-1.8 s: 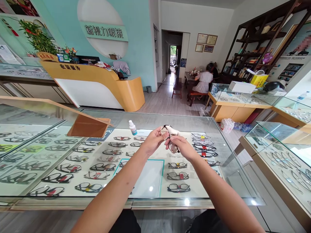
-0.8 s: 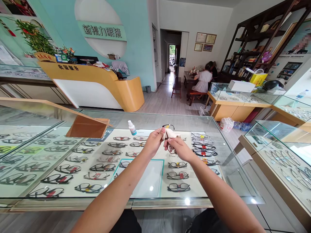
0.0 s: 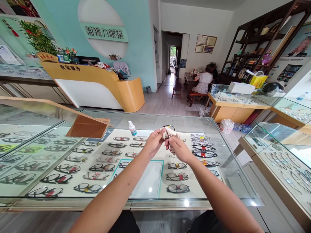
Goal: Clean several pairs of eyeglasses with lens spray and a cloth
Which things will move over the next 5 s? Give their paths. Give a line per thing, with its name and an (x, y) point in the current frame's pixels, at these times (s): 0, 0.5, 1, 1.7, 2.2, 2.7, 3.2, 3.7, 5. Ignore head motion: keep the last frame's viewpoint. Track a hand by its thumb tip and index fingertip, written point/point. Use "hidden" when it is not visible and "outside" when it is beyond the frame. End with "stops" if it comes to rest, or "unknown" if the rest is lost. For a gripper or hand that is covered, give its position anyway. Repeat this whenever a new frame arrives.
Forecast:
dark red-framed eyeglasses with yellow tag: (169, 138) (169, 137) (169, 137) (182, 128) (175, 131) stops
cream cleaning cloth: (171, 133) (171, 133) (170, 132) (170, 133) (174, 143) stops
left hand: (167, 128)/(168, 134) (169, 130)/(168, 135) (169, 132)/(168, 133) (166, 128)/(169, 131) (175, 137)/(174, 144) (176, 136)/(176, 140) (173, 137)/(176, 136) (176, 145)/(176, 134) (175, 139)/(175, 134)
right hand: (168, 139)/(166, 147) (167, 138)/(166, 147) (168, 137)/(166, 146) (183, 128)/(175, 132) (176, 132)/(169, 135) (175, 132)/(169, 136) (175, 133)/(169, 136) (175, 132)/(170, 137) (175, 133)/(175, 142)

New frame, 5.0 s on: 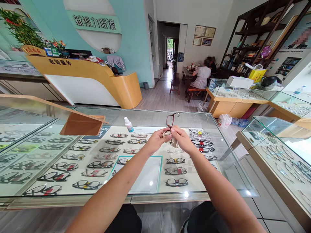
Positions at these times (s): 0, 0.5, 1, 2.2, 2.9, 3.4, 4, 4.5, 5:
dark red-framed eyeglasses with yellow tag: (171, 128) (172, 127) (171, 128) (171, 128) (177, 125) (173, 128) (173, 135) (165, 124) (165, 115)
cream cleaning cloth: (172, 138) (172, 137) (172, 139) (171, 139) (160, 130) (158, 126) (158, 131) (162, 129) (162, 129)
left hand: (172, 135)/(172, 130) (173, 136)/(174, 130) (170, 132)/(172, 130) (171, 131)/(173, 131) (149, 118)/(154, 123) (160, 124)/(160, 125) (171, 138)/(169, 124) (160, 124)/(155, 116) (161, 117)/(149, 108)
right hand: (171, 129)/(172, 138) (172, 127)/(168, 132) (170, 129)/(169, 136) (170, 129)/(171, 138) (180, 123)/(174, 126) (176, 126)/(171, 132) (174, 132)/(173, 142) (179, 125)/(181, 119) (173, 120)/(180, 111)

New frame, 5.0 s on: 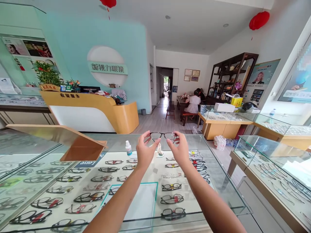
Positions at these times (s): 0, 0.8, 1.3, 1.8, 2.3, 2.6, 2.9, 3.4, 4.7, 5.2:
dark red-framed eyeglasses with yellow tag: (162, 136) (168, 116) (167, 117) (167, 116) (168, 115) (168, 115) (167, 115) (167, 116) (169, 116) (172, 117)
left hand: (159, 138)/(150, 131) (165, 120)/(150, 112) (165, 119)/(151, 112) (165, 119)/(151, 112) (165, 118)/(153, 111) (165, 118)/(153, 111) (165, 118)/(152, 111) (164, 118)/(151, 111) (166, 118)/(155, 111) (168, 120)/(158, 112)
right hand: (168, 139)/(174, 132) (175, 121)/(182, 111) (174, 121)/(179, 113) (174, 122)/(179, 113) (175, 120)/(181, 111) (175, 120)/(181, 112) (174, 121)/(180, 112) (174, 120)/(180, 113) (188, 116)/(186, 114) (188, 116)/(186, 115)

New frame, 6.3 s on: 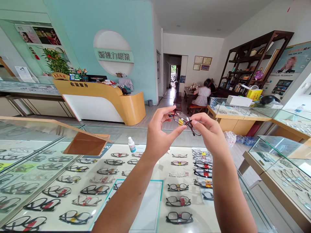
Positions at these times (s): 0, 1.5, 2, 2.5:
dark red-framed eyeglasses with yellow tag: (186, 122) (184, 121) (205, 140) (207, 143)
left hand: (188, 128)/(176, 108) (181, 121)/(181, 124) (197, 140)/(197, 141) (202, 142)/(200, 144)
right hand: (192, 121)/(190, 124) (205, 123)/(209, 136) (224, 141)/(228, 148) (225, 141)/(228, 148)

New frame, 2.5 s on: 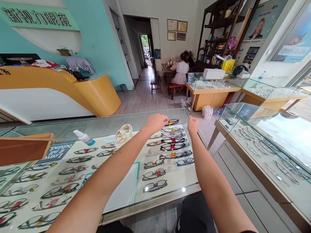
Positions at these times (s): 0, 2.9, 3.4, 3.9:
dark red-framed eyeglasses with yellow tag: (171, 122) (169, 130) stops
left hand: (166, 122)/(166, 124) (66, 181)/(76, 177) (93, 178)/(89, 168) (92, 177)/(89, 167)
right hand: (190, 117)/(192, 123) (192, 135)/(194, 143) (195, 138)/(196, 147) (174, 130)/(174, 129)

